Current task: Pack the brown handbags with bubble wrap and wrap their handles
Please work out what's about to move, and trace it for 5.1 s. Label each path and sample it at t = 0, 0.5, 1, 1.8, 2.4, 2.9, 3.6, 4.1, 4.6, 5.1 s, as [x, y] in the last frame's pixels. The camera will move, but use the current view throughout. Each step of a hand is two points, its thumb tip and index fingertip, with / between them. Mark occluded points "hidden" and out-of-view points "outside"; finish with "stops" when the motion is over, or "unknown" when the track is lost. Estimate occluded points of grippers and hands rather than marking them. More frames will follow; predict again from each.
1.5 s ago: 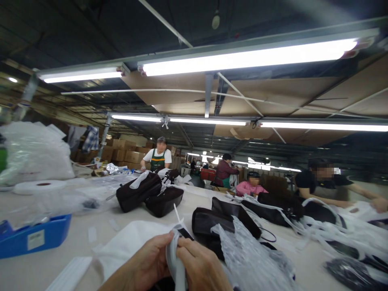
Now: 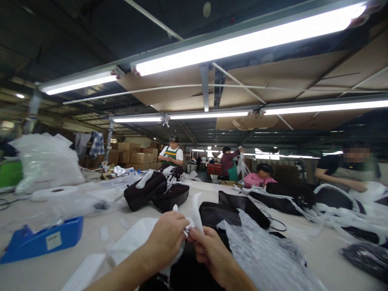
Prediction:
coiled strap in white wrapping: [179, 244] [170, 246] [169, 246] [166, 274] [177, 262] [174, 272] [174, 277] [172, 275] [171, 277] [170, 271]
white foam strip: [196, 212] [202, 215] [212, 210] [195, 239] [207, 232] [229, 227] [181, 232] [155, 261] [157, 258] [170, 249]
left hand: [183, 235]/[190, 236] [180, 226]/[182, 231] [180, 224]/[183, 229] [185, 245]/[180, 247] [167, 235]/[161, 245] [180, 246]/[178, 245] [181, 248]/[176, 254] [178, 251]/[178, 247] [176, 250]/[176, 249] [180, 264]/[176, 257]
right hand: [188, 228]/[192, 237] [202, 219]/[192, 228] [204, 222]/[201, 219] [185, 255]/[178, 245] [196, 249]/[191, 243] [211, 243]/[207, 243] [188, 253]/[188, 254] [181, 253]/[180, 259] [179, 261]/[182, 271] [179, 263]/[177, 267]

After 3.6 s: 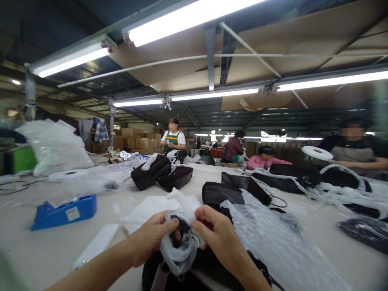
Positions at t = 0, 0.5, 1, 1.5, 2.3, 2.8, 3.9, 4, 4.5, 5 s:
coiled strap in white wrapping: [179, 245] [177, 243] [176, 244] [175, 240] [176, 240] [177, 237] [175, 240] [176, 241] [174, 245] [174, 242]
white foam strip: [185, 207] [160, 232] [162, 229] [175, 221] [186, 226] [180, 233] [175, 237] [176, 235] [179, 233] [171, 224]
left hand: [185, 221]/[181, 226] [182, 224]/[182, 220] [179, 222]/[180, 222] [184, 234]/[181, 228] [182, 229]/[184, 221] [182, 233]/[183, 220] [180, 237]/[183, 223] [178, 240]/[182, 226] [180, 231]/[179, 226] [170, 236]/[177, 227]
right hand: [192, 225]/[191, 226] [185, 225]/[184, 230] [183, 232]/[187, 239] [183, 233]/[182, 236] [191, 243]/[186, 235] [204, 210]/[189, 211] [184, 234]/[181, 246] [189, 234]/[184, 241] [187, 246]/[182, 229] [180, 236]/[181, 213]

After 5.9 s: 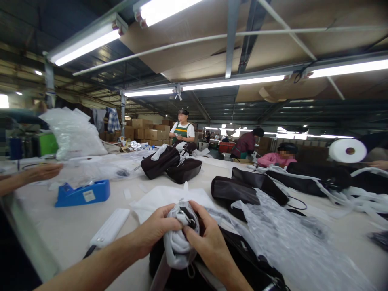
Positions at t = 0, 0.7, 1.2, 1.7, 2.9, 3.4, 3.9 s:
dark brown zippered handbag: [203, 275] [203, 275] outside [214, 273] hidden [209, 253] [209, 253]
coiled strap in white wrapping: [181, 236] [180, 238] [199, 236] [193, 244] hidden hidden hidden
white foam strip: [177, 217] [178, 221] [195, 221] hidden hidden hidden hidden
bubble wrap sheet: [291, 241] [291, 241] [291, 241] [291, 241] [291, 241] [291, 242] [314, 223]
left hand: [182, 230]/[190, 215] [187, 221]/[185, 213] [180, 237]/[187, 238] [182, 270]/[179, 270] unknown
right hand: [187, 227]/[186, 203] [184, 237]/[191, 203] [200, 244]/[195, 196] [194, 256]/[184, 254] [181, 252]/[168, 245] [265, 220]/[292, 207] [315, 220]/[308, 204]

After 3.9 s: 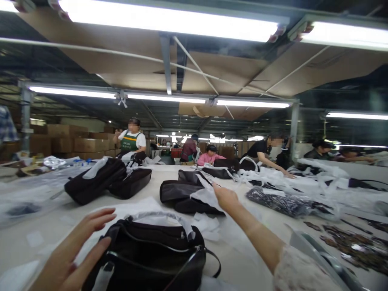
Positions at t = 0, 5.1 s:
dark brown zippered handbag: [149, 255] [136, 266]
bubble wrap sheet: [215, 198] [177, 251]
left hand: [117, 237]/[123, 215] [140, 237]/[139, 246]
right hand: [216, 196]/[214, 187] [197, 254]/[186, 209]

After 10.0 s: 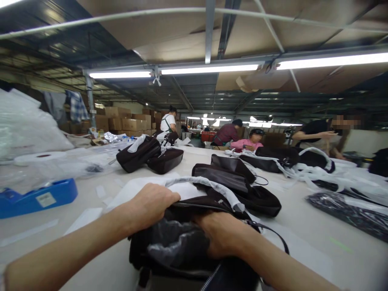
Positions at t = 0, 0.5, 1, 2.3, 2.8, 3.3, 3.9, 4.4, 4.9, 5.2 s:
dark brown zippered handbag: [194, 238] [201, 240] [200, 235] [200, 235] [201, 244] [199, 243] [193, 238] [195, 242] [238, 250] [221, 234]
left hand: [161, 206]/[172, 211] [175, 216]/[176, 222] [169, 246]/[187, 238] [205, 255]/[220, 253] outside [251, 230]/[245, 248] [262, 225]/[253, 244] [253, 210]/[247, 230] [155, 180]/[143, 187] [165, 191]/[163, 184]
right hand: [206, 249]/[186, 223] [179, 250]/[170, 230] [175, 289]/[175, 268] [287, 266]/[294, 267] outside outside/[270, 256] [264, 253]/[257, 248] [264, 252]/[258, 244] unknown

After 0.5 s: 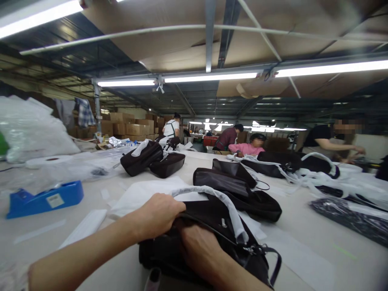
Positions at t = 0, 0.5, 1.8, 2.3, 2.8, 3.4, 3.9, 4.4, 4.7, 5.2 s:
dark brown zippered handbag: [200, 238] [200, 235] [199, 233] [199, 240] [197, 238] [192, 235] [194, 239] [234, 246] [220, 234] [215, 230]
left hand: [176, 214]/[177, 221] [170, 245]/[188, 238] [204, 253]/[219, 252] outside [244, 227]/[240, 243] [254, 221]/[247, 240] [246, 208]/[242, 227] [158, 181]/[147, 187] [167, 191]/[165, 185] [199, 187]/[191, 189]
right hand: [179, 247]/[171, 229] [175, 285]/[176, 265] [278, 260]/[286, 262] outside outside/[268, 256] [260, 251]/[255, 248] [259, 249]/[255, 243] unknown

